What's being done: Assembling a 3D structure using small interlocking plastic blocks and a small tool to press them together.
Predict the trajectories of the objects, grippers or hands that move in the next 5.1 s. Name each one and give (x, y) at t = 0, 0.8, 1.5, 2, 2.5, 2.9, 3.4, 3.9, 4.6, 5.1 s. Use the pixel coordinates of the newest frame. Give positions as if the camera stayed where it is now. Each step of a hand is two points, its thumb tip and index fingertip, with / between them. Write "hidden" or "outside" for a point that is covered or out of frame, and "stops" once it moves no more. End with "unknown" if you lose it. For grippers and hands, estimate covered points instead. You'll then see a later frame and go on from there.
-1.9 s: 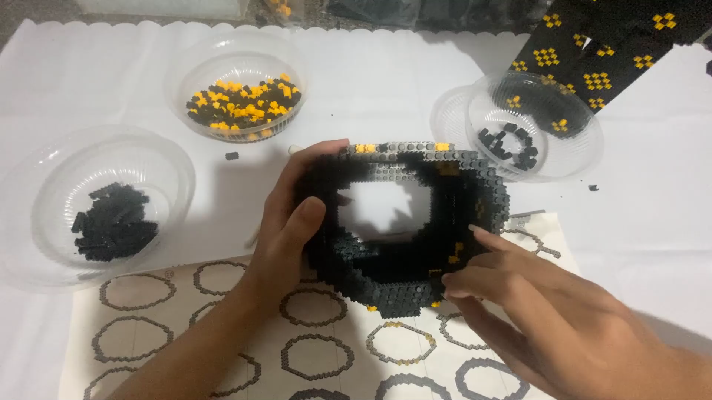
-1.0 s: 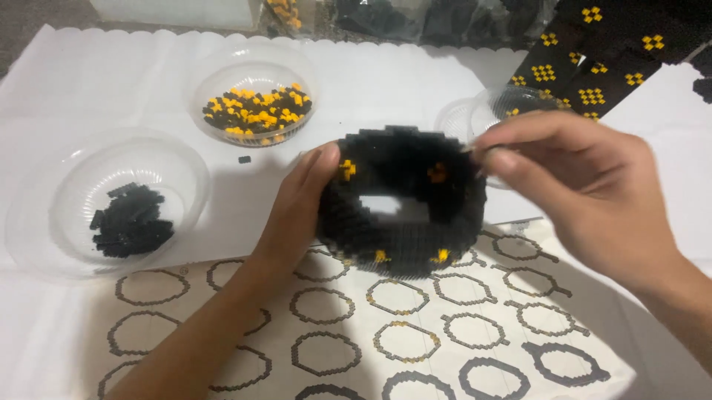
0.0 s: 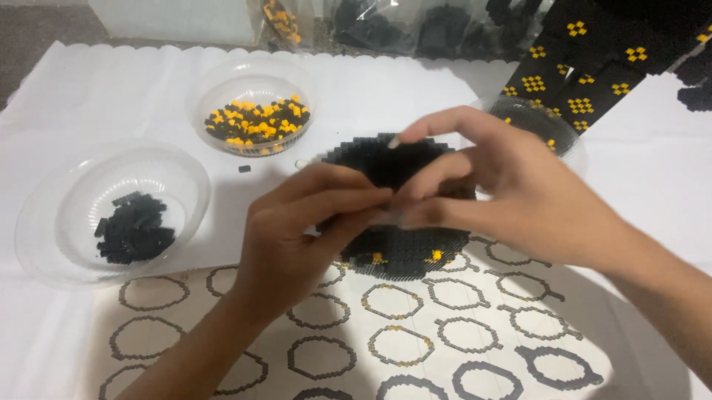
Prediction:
black and yellow ring-shaped block structure: (394, 207) (404, 216) (410, 222) (416, 212) (396, 215) (397, 218) (397, 226) (401, 230) stops
small black block: hidden (375, 208) hidden hidden (442, 263) (441, 268) (445, 278) hidden hidden hidden
left hand: (378, 211)/(383, 193) (374, 216)/(379, 208) (434, 277)/(436, 287) (427, 270)/(423, 261) (437, 274)/(429, 256) (425, 272)/(425, 258) (425, 276)/(438, 270) (430, 286)/(440, 282) (429, 287)/(445, 286) (429, 288)/(447, 286)
right hand: (407, 215)/(402, 150) (443, 289)/(440, 251) (444, 323)/(429, 257) (457, 285)/(437, 251) (453, 277)/(447, 251) (456, 281)/(453, 260) (455, 290)/(462, 273) (461, 299)/(460, 287) (458, 301)/(465, 284) (462, 300)/(467, 290)

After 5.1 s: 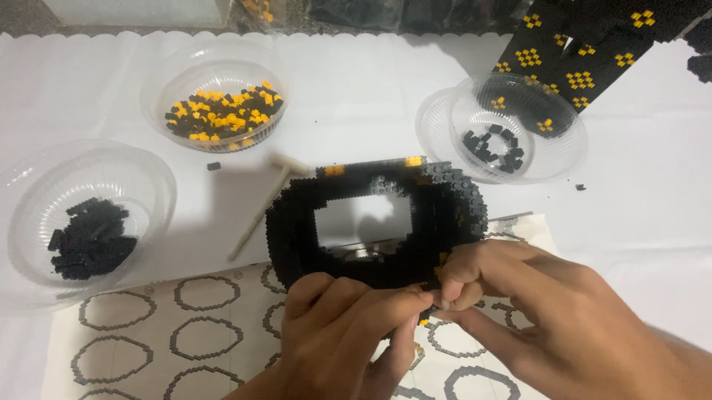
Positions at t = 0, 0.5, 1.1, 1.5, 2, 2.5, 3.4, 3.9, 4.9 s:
black and yellow ring-shaped block structure: (376, 239) (377, 239) (378, 238) (378, 239) (377, 239) (375, 240) (380, 225) stops
small white mallet: (269, 200) (269, 200) (269, 200) (269, 200) (269, 200) (269, 200) (269, 200) (269, 176) (415, 268)
left hand: (406, 303)/(426, 300) (408, 304)/(427, 298) (415, 312)/(426, 297) (407, 308)/(427, 302) (395, 306)/(421, 306) (397, 303)/(423, 304) (260, 155)/(268, 144) (256, 199)/(270, 193) (379, 272)/(393, 278)
right hand: (447, 309)/(452, 298) (449, 310)/(452, 293) (452, 310)/(442, 280) (449, 312)/(438, 297) (442, 287)/(442, 299) (476, 283)/(432, 283) (425, 275)/(405, 231) (427, 286)/(399, 229) (431, 279)/(412, 226)

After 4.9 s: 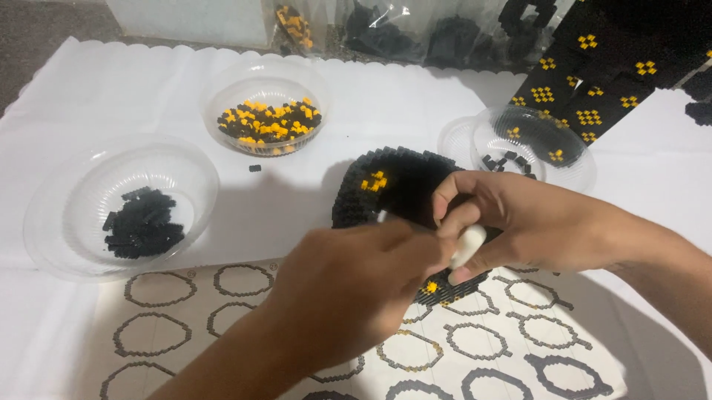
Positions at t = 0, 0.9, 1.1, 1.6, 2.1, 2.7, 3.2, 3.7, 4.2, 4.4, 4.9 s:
small white mallet: (458, 251) (382, 201) (373, 204) (369, 210) (369, 213) (367, 214) (360, 220) (361, 222) (362, 223) (377, 220) (432, 230)
left hand: (418, 261)/(433, 265) (394, 224)/(379, 196) (395, 245)/(370, 202) (399, 245)/(372, 207) (405, 250)/(375, 213) (406, 253)/(371, 213) (408, 267)/(370, 224) (407, 268)/(368, 221) (409, 269)/(367, 223) (373, 231)/(383, 200) (405, 228)/(428, 213)
right hand: (456, 278)/(441, 229) (426, 248)/(412, 232) (442, 289)/(408, 244) (437, 288)/(403, 241) (438, 271)/(407, 252) (439, 267)/(409, 249) (429, 285)/(419, 248) (448, 270)/(407, 249) (432, 266)/(402, 250) (440, 281)/(396, 237) (447, 290)/(401, 219)

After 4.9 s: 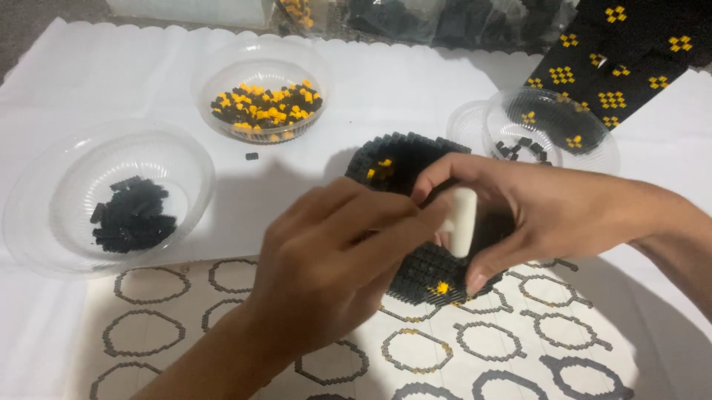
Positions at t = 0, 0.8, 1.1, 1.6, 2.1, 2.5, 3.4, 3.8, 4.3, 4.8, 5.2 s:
small white mallet: (449, 224) (446, 230) (443, 228) (440, 228) (404, 196) (415, 219) (433, 226) (415, 214) (440, 231) (317, 142) (324, 163)
left hand: (418, 221)/(445, 205) (396, 226)/(442, 217) (395, 221)/(435, 219) (397, 222)/(434, 218) (366, 189)/(396, 186) (381, 212)/(410, 209) (394, 220)/(428, 223) (380, 207)/(412, 205) (384, 219)/(426, 225) (317, 174)/(316, 129) (324, 182)/(325, 153)
right hand: (462, 289)/(410, 210) (464, 286)/(411, 211) (463, 286)/(411, 216) (461, 285)/(409, 216) (463, 286)/(407, 201) (460, 288)/(399, 210) (461, 286)/(400, 212) (465, 288)/(400, 209) (464, 287)/(399, 208) (483, 302)/(569, 162) (478, 285)/(527, 172)

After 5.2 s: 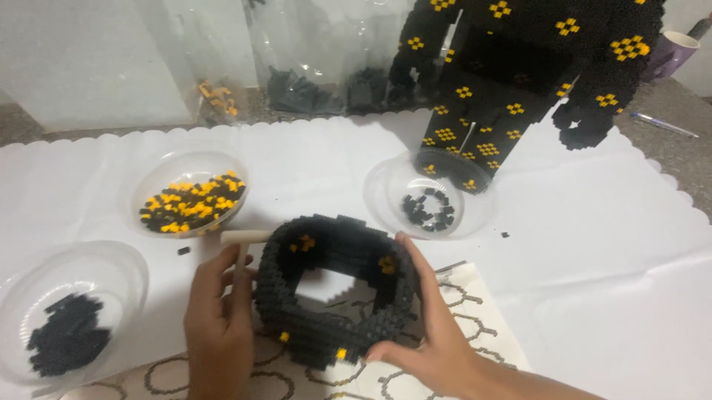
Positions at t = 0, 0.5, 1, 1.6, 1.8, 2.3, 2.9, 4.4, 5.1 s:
black and yellow ring-shaped block structure: (336, 290) (337, 290) (332, 280) (345, 286) (350, 284) (351, 283) (356, 287) (334, 284) (335, 280)
small white mallet: (241, 258) (237, 258) (225, 259) (239, 263) (243, 261) (245, 256) hidden hidden hidden
left hand: (242, 275)/(242, 248) (240, 272)/(235, 244) (228, 274)/(224, 247) (243, 280)/(238, 253) (245, 279)/(243, 253) (246, 275)/(246, 245) (253, 280)/(246, 247) (284, 311)/(272, 243) (294, 327)/(261, 238)
right hand: (369, 352)/(407, 239) (374, 360)/(416, 237) (375, 331)/(406, 232) (423, 295)/(419, 226) (417, 290)/(421, 222) (420, 273)/(411, 227) (433, 264)/(404, 230) (406, 294)/(385, 243) (416, 285)/(406, 244)

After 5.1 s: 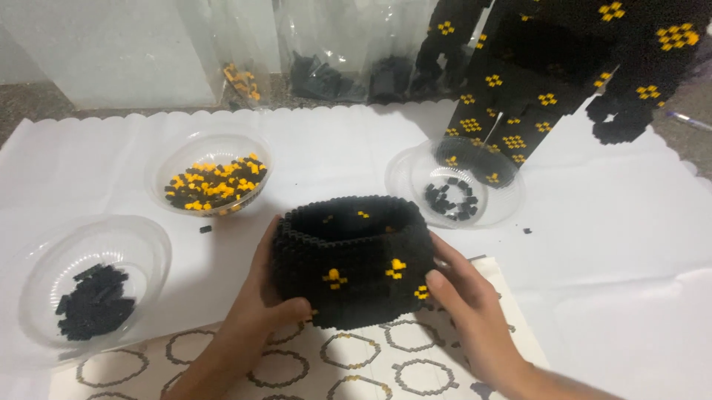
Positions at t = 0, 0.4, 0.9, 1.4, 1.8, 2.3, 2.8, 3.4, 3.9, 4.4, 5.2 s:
black and yellow ring-shaped block structure: (353, 262) (352, 256) (353, 254) (354, 258) (350, 255) (351, 258) (347, 267) (341, 267) (330, 254) (335, 253) (338, 252)
left hand: (312, 305)/(281, 218) (308, 295)/(281, 214) (308, 293)/(281, 214) (307, 296)/(281, 215) (305, 288)/(280, 214) (308, 298)/(285, 214) (290, 301)/(287, 223) (264, 293)/(274, 219) (268, 284)/(264, 215) (272, 272)/(280, 212) (273, 268)/(284, 210)
right hand: (435, 272)/(425, 231) (612, 325)/(584, 243) unknown

